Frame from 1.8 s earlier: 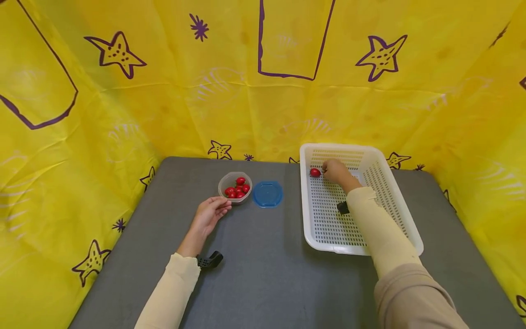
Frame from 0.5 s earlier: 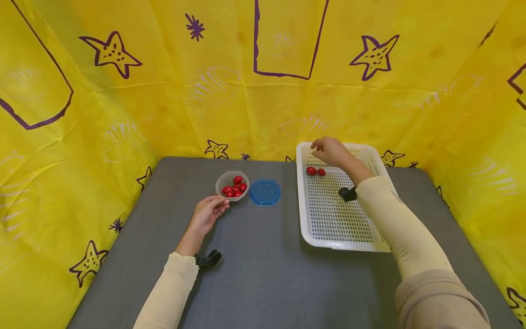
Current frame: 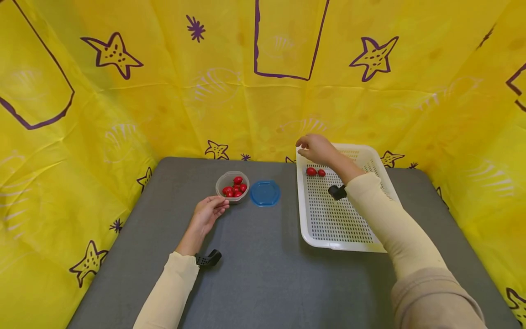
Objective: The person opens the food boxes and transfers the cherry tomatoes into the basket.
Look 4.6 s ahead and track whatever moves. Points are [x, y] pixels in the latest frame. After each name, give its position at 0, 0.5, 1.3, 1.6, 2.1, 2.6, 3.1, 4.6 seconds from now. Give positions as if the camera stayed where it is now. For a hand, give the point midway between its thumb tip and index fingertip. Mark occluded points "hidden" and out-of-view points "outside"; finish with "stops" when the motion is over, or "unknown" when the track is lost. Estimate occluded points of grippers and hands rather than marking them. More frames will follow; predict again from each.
red cherry tomato with stem: [238, 180] [238, 180] [238, 180] [238, 180] hidden hidden hidden [259, 150]
right hand: [295, 149] [274, 152] [245, 168] [235, 175] [228, 183] [229, 185] [229, 184] [253, 152]

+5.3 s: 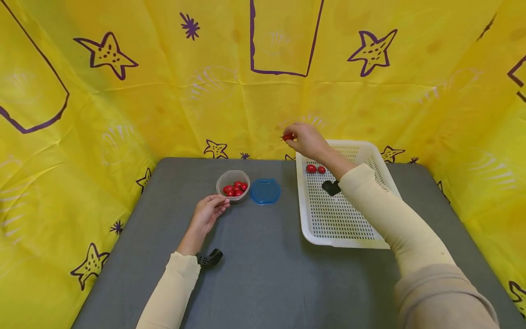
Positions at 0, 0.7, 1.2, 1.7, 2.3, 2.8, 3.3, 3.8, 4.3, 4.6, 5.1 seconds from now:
red cherry tomato with stem: [288, 136] [326, 134] [338, 141] [341, 151] [340, 160] [336, 166] [336, 169] stops
right hand: [283, 140] [320, 134] [334, 143] [338, 154] [337, 162] [335, 169] [335, 172] [340, 164] [336, 148] [327, 142] [312, 137]

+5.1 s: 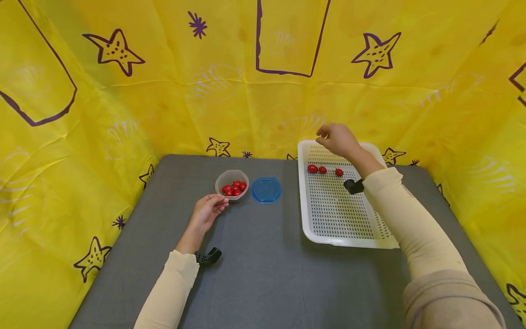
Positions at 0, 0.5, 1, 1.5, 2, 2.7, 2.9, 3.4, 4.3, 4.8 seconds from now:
right hand: [315, 137] [296, 138] [278, 149] [264, 158] [247, 170] [235, 183] [235, 186] [235, 190] [233, 188] [232, 185]

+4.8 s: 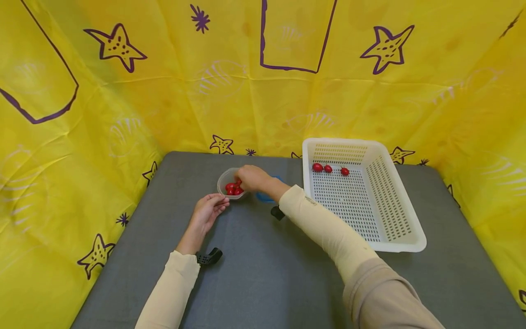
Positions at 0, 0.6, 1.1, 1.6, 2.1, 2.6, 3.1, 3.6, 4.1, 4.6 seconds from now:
small red cherry tomato: hidden [242, 182] [260, 164] [292, 151] hidden hidden hidden [317, 179] stops
right hand: [235, 184] [238, 181] [257, 169] [284, 155] [314, 155] [315, 168] [315, 176] [314, 177] [317, 170] [307, 157]

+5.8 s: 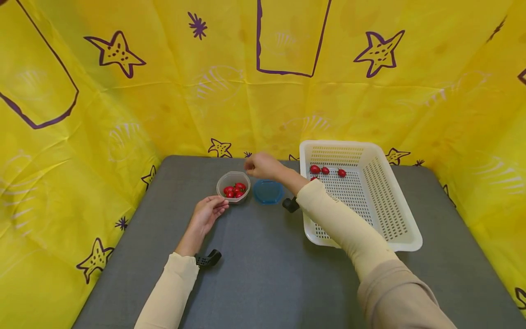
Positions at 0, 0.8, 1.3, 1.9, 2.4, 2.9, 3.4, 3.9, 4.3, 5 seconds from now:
red cherry tomato: [231, 194] [231, 194] [229, 193] [229, 192] [230, 190] [240, 179] [264, 163] [295, 155] [318, 160] [327, 172]
right hand: [241, 173] [224, 193] [223, 196] [223, 198] [224, 196] [234, 182] [258, 167] [290, 157] [313, 161] [323, 178]

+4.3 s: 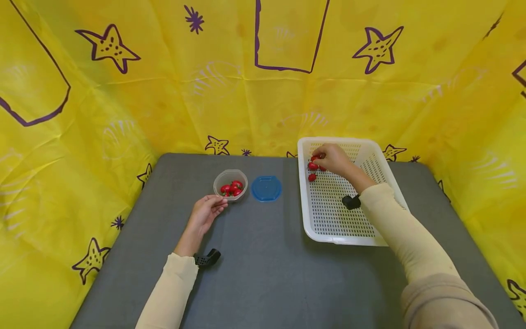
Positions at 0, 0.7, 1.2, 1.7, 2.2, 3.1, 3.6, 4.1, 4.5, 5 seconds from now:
red cherry tomato: [317, 157] [325, 169] [323, 172] stops
right hand: [312, 158] [321, 176] [319, 178] [321, 177] [325, 167] [280, 151] [253, 161] [235, 176] [229, 184] [228, 190]

